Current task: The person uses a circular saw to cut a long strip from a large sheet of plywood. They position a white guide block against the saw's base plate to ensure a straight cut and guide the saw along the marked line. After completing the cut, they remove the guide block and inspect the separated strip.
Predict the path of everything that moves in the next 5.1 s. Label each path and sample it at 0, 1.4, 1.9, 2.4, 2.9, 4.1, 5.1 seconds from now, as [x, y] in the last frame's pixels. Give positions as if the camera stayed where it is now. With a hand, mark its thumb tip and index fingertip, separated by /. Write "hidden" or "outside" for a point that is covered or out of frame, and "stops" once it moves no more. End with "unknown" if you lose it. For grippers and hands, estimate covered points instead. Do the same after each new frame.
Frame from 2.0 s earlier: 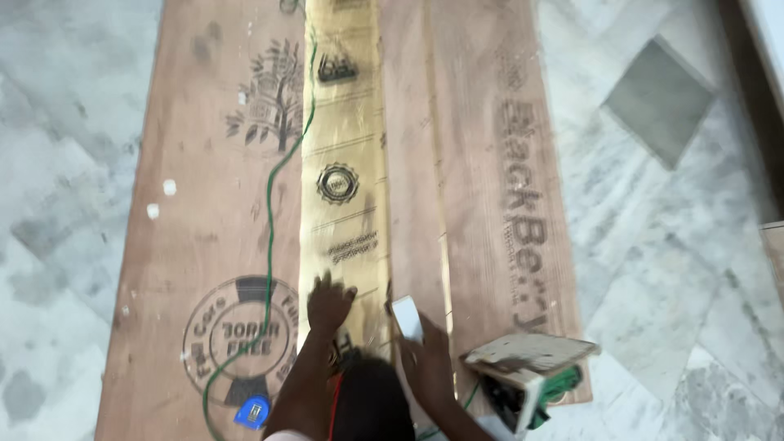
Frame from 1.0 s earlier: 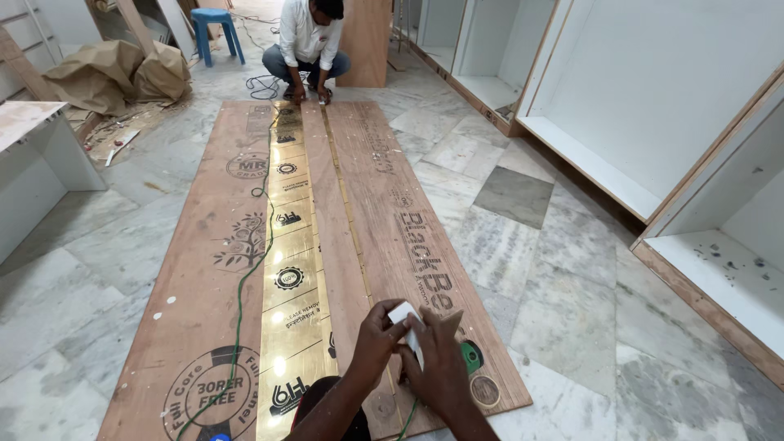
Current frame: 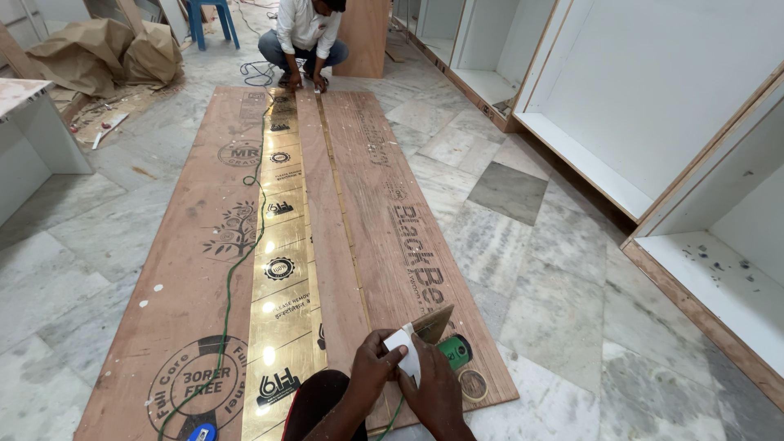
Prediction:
small white block: [402, 349] [386, 366] [373, 346] [387, 282] [417, 301] [374, 377] [388, 392]
long plywood strip: [328, 227] [328, 227] [328, 227] [328, 227] [328, 227] [345, 311] [347, 343]
left hand: [404, 346]/[400, 336] [329, 313]/[327, 315] [343, 371]/[352, 343] [376, 276]/[381, 285] [417, 308]/[408, 295] [331, 376]/[330, 354] [328, 412]/[326, 370]
right hand: [403, 374]/[419, 339] [379, 387]/[400, 376] [366, 358]/[384, 354] [377, 298]/[397, 281] [412, 313]/[428, 298] [367, 394]/[387, 378] [384, 407]/[398, 392]

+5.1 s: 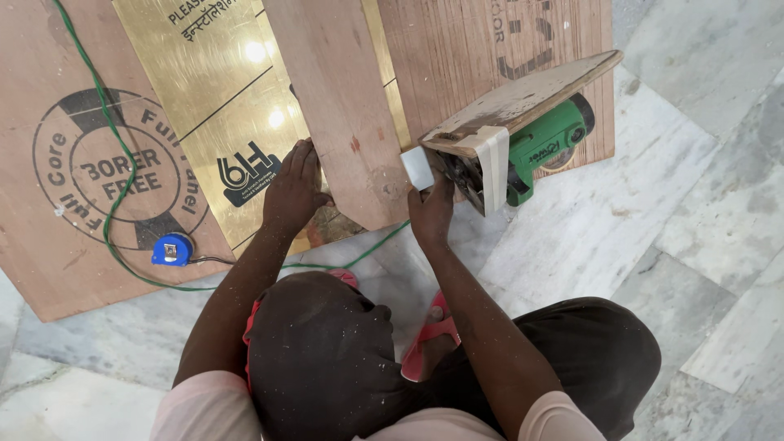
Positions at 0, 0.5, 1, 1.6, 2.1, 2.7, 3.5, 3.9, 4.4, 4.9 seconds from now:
small white block: [418, 168] [416, 169] [414, 170] [406, 181] [401, 187] [400, 190] [399, 195] [398, 192] [399, 193] [392, 165]
long plywood strip: [341, 92] [338, 98] [323, 96] [310, 70] [312, 61] [311, 58] [313, 63] [313, 61] [316, 64] [317, 43]
left hand: [332, 206]/[313, 147] [332, 207]/[312, 149] [330, 204]/[315, 151] [326, 201]/[314, 153] [325, 209]/[314, 156] [323, 203]/[315, 156] [323, 203]/[314, 156] [321, 202]/[312, 156] [327, 209]/[316, 154] [364, 194]/[351, 107]
right hand: [413, 191]/[434, 167] [411, 191]/[428, 172] [412, 190]/[427, 171] [405, 192]/[408, 201] [405, 192]/[410, 194] [410, 188]/[415, 184] [404, 189]/[409, 187] [404, 190]/[409, 182] [407, 183]/[413, 180] [407, 186]/[411, 187]

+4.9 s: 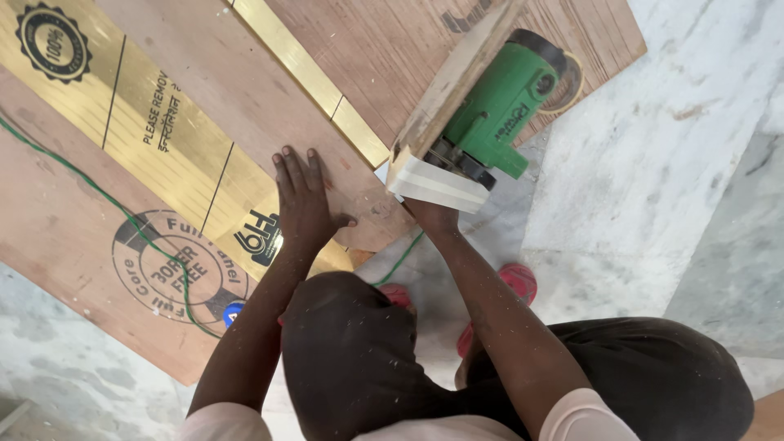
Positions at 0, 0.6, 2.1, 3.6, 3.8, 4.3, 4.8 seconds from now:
small white block: [383, 174] [392, 179] hidden hidden hidden hidden [336, 169]
green power cord: [172, 257] [172, 257] [322, 300] [200, 265] stops
left hand: [357, 221]/[307, 150] [357, 211]/[306, 138] [348, 196]/[306, 135] [387, 163]/[378, 155] [379, 163]/[377, 159] [373, 166]/[383, 154] [328, 163]/[326, 151]
right hand: [407, 188]/[412, 186] [423, 212]/[430, 207] [374, 250]/[375, 258] [409, 198]/[422, 191] [411, 193]/[424, 186] [410, 192]/[427, 182] [408, 213]/[407, 211]

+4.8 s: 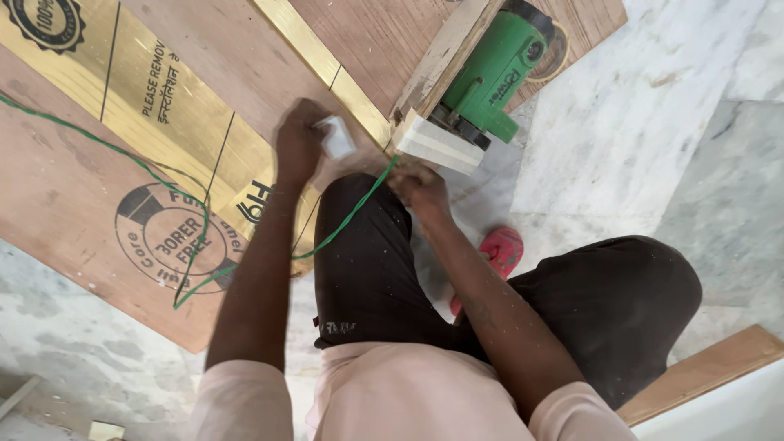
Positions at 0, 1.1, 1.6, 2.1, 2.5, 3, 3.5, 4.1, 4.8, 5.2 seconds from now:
small white block: [336, 137] [231, 166] stops
green circular saw: [480, 86] [480, 86] [473, 82] [381, 23] [433, 131] [461, 183] [470, 201] [478, 214] [486, 218] [486, 218]
green power cord: [202, 233] [204, 186] [210, 176] [231, 185] [285, 223] [292, 224] [292, 207] [292, 213] [289, 222] [294, 216]
left hand: [328, 131]/[325, 119] [360, 167]/[365, 158] [367, 168]/[366, 159] [391, 206]/[397, 194] [475, 336]/[480, 322] [474, 316]/[476, 312] [482, 312]/[475, 303] [510, 321]/[524, 306] [489, 318]/[496, 310] [492, 312]/[496, 304]
right hand: [405, 179]/[403, 178] [491, 155]/[499, 144] [483, 139]/[496, 123] [424, 44]/[439, 26] [476, 148]/[477, 131] [486, 225]/[493, 195] [501, 245]/[497, 221] [497, 260]/[501, 224] [509, 255]/[498, 238] [508, 259]/[496, 238]

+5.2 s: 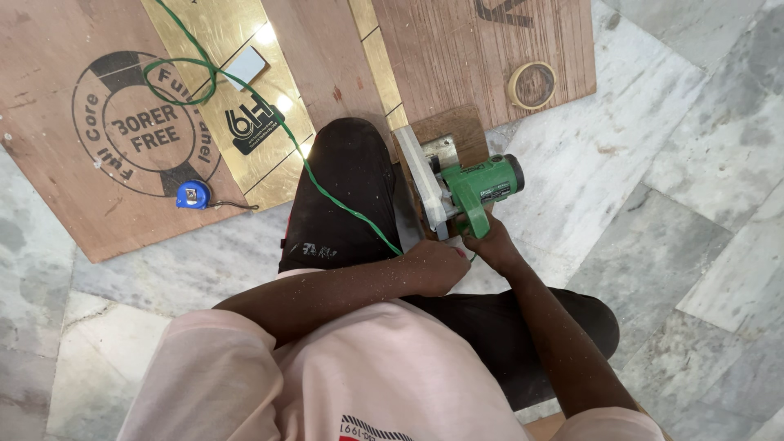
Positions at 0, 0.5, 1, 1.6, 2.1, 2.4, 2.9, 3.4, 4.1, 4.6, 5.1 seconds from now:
green circular saw: [464, 184] [465, 185] [464, 183] [459, 170] [457, 157] [455, 150] [453, 134] [447, 116] [439, 89] [438, 71] [436, 56]
green power cord: [288, 132] [286, 130] [284, 127] [284, 111] [284, 98] [287, 93] [290, 83] [301, 93] [297, 82] [292, 74] [289, 68]
left hand: [441, 276]/[445, 272] [437, 278]/[443, 274] [436, 274]/[443, 266] [440, 264]/[442, 264] [432, 264]/[448, 249] [437, 250]/[446, 237] [438, 252]/[437, 226] [426, 228]/[430, 218] [423, 230]/[420, 212] [413, 216]/[413, 200] [404, 204]/[402, 189]
right hand: [463, 241]/[459, 221] [463, 240]/[463, 227] [464, 237]/[463, 224] [458, 220]/[458, 214] [454, 206]/[455, 200] [454, 206]/[453, 195] [451, 191]/[449, 182] [443, 172]/[444, 162] [431, 145]/[435, 132] [430, 128]/[432, 115] [425, 112]/[429, 99]

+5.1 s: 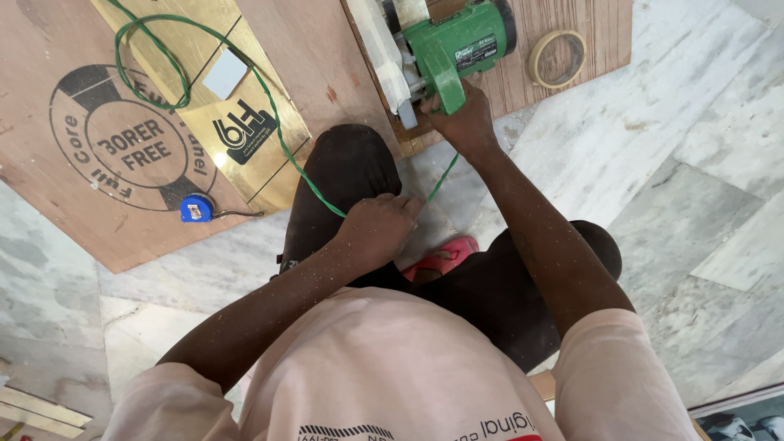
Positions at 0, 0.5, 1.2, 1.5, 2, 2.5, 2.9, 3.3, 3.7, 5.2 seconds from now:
green circular saw: [441, 49] [436, 31] [435, 19] [431, 11] outside outside outside outside outside outside
green power cord: [272, 107] [248, 91] [228, 58] [212, 59] [190, 34] [178, 6] outside outside outside outside
left hand: [412, 229]/[409, 213] [389, 199]/[382, 188] [332, 108]/[304, 117] [315, 87]/[290, 101] [297, 70]/[277, 75] [301, 59]/[265, 8] [301, 45]/outside [300, 46]/outside [300, 44]/outside outside
right hand: [430, 115]/[435, 100] [431, 101]/[433, 88] [423, 78]/[420, 60] [419, 71]/[416, 53] [413, 55]/[411, 43] [407, 37]/[404, 24] [396, 27]/[399, 14] outside outside outside

